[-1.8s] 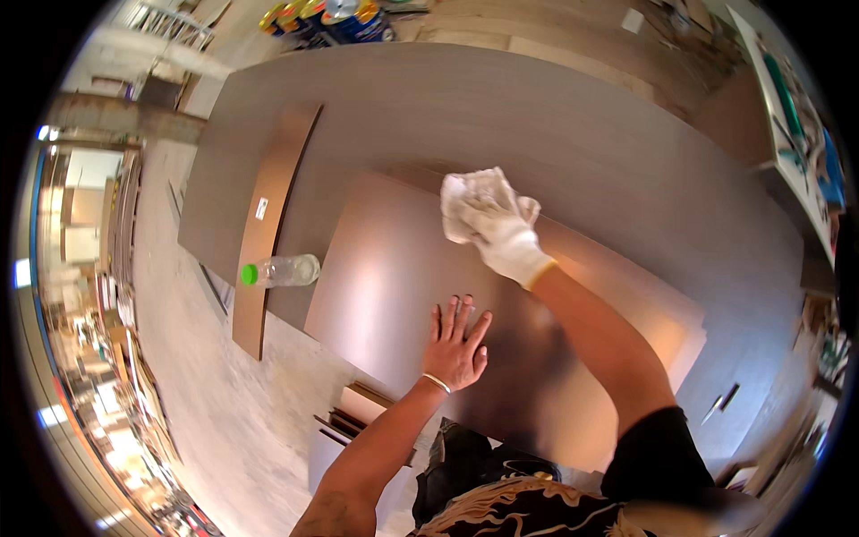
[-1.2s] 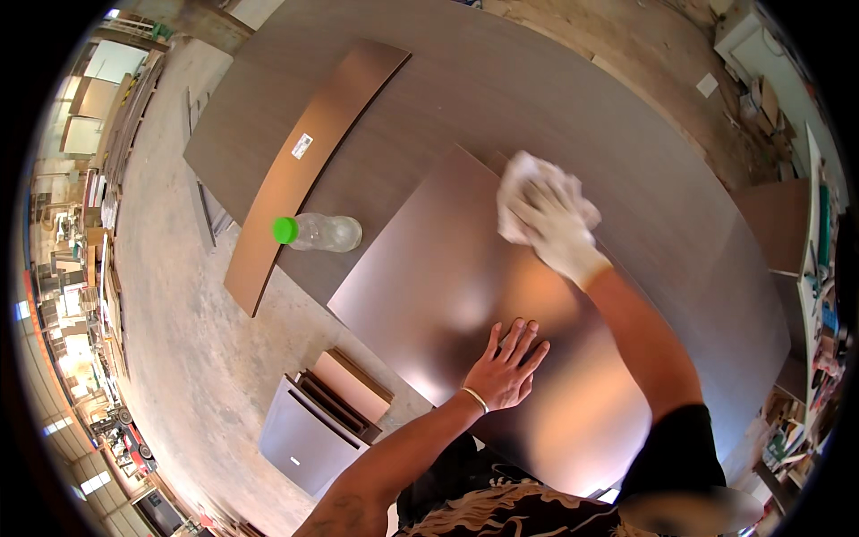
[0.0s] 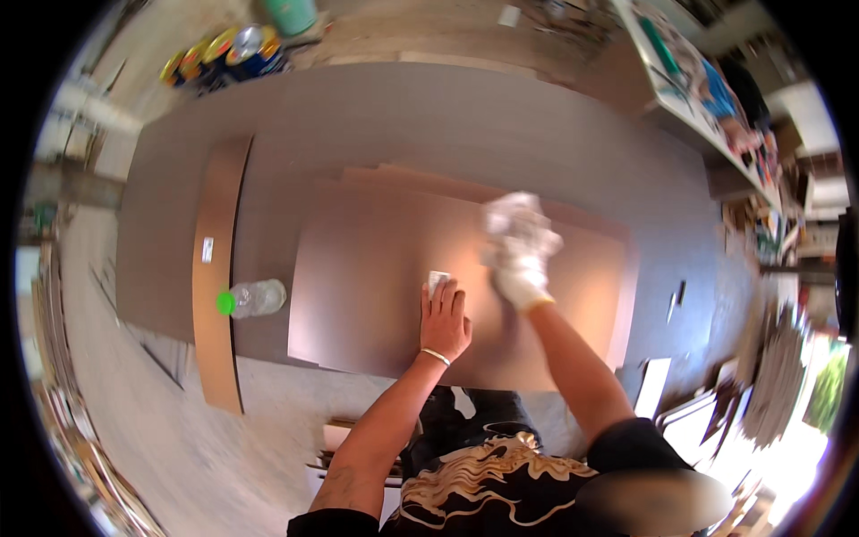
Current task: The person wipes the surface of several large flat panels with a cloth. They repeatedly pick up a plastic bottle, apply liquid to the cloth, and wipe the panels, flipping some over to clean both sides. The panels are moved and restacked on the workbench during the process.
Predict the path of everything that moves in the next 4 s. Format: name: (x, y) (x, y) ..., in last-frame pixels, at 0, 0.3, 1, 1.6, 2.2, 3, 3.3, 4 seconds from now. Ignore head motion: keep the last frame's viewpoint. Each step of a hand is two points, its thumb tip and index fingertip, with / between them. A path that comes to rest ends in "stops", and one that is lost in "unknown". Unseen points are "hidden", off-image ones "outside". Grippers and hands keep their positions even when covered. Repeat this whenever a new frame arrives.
off-white cleaning cloth: (515, 223) (419, 251) (541, 414) (533, 458) (508, 467) (571, 447) (629, 450) (606, 427)
brown and white panel with two hinge holes: (456, 285) (456, 285) (456, 285) (506, 370) (507, 211) (493, 270) (496, 281) (491, 285)
left hand: (466, 318)/(462, 288) (466, 389)/(471, 357) (454, 361)/(473, 331) (502, 444)/(528, 416) (569, 154)/(547, 131) (469, 245)/(473, 218) (431, 360)/(454, 321) (450, 351)/(459, 325)
right hand: (500, 254)/(498, 231) (417, 288)/(416, 280) (544, 415)/(542, 412) (547, 449)/(542, 449) (523, 469)/(523, 462) (583, 458)/(584, 441) (645, 473)/(645, 449) (617, 445)/(611, 428)

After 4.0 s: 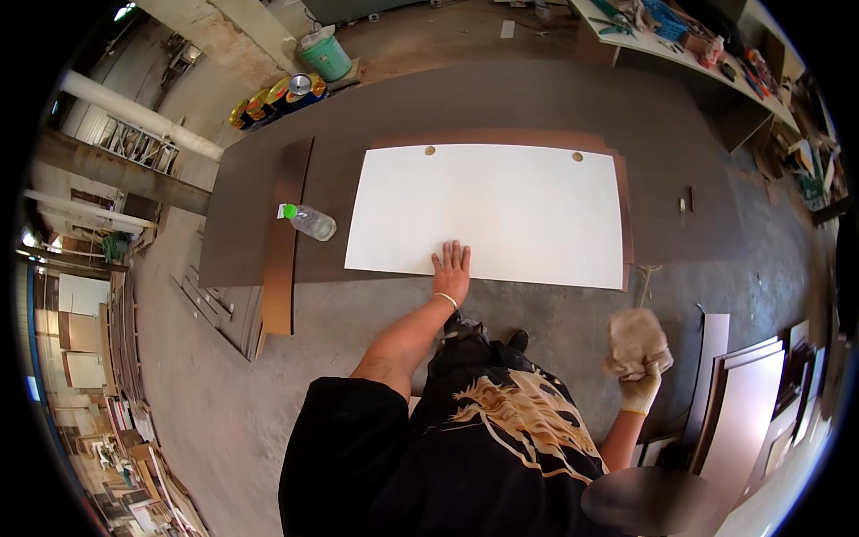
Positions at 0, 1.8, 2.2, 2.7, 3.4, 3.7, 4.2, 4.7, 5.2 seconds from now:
off-white cleaning cloth: (636, 342) (361, 276) (376, 277) (360, 225) (395, 229) (397, 226) (348, 217) (369, 210) (379, 213)
clear plastic bottle with green cap: (311, 222) (311, 222) (305, 219) (285, 233) (292, 227) (300, 207) (267, 241) (298, 229) (298, 225)
brown and white panel with two hinge holes: (490, 213) (470, 218) stops
left hand: (462, 269)/(466, 246) (339, 297)/(325, 286) (332, 236)/(318, 228) (316, 248)/(302, 242) (320, 239)/(322, 226) (321, 218)/(327, 212) (290, 253)/(291, 246) (321, 244)/(304, 238) (457, 273)/(455, 253)
right hand: (652, 359)/(645, 346) (368, 290)/(356, 284) (388, 305)/(367, 295) (379, 205)/(373, 209) (413, 214)/(399, 216) (417, 206)/(394, 213) (373, 187)/(348, 200) (387, 182)/(377, 196) (389, 238)/(382, 229)

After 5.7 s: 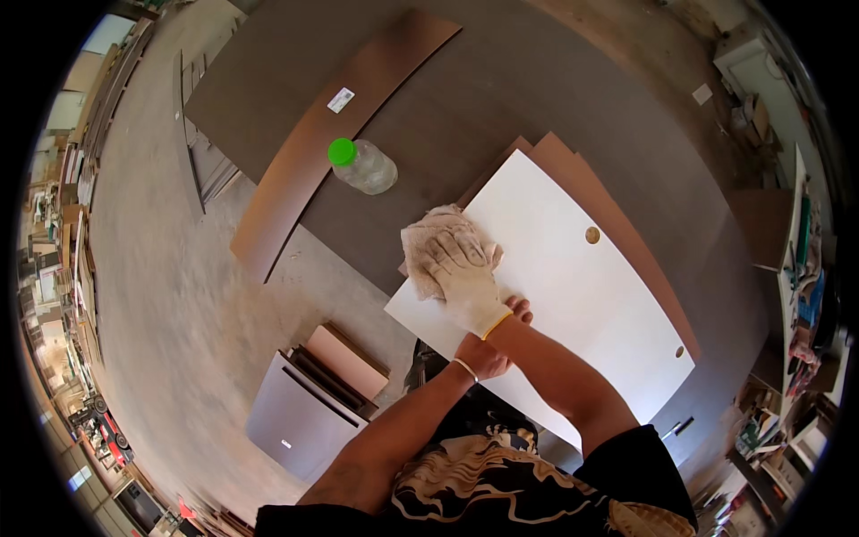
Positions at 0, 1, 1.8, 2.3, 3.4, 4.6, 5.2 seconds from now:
off-white cleaning cloth: (442, 246) (519, 159) (485, 193) (426, 260) (408, 306) (594, 304) (528, 401)
left hand: (520, 349)/(528, 320) (511, 347)/(523, 314) (498, 352)/(507, 323) (508, 346)/(516, 317) (524, 337)/(536, 310) (507, 325)/(517, 301) (473, 264)/(490, 236)
right hand: (450, 252)/(447, 224) (498, 174)/(500, 150) (470, 214)/(467, 191) (434, 259)/(433, 245) (415, 333)/(395, 320) (574, 332)/(583, 302) (504, 418)/(509, 398)

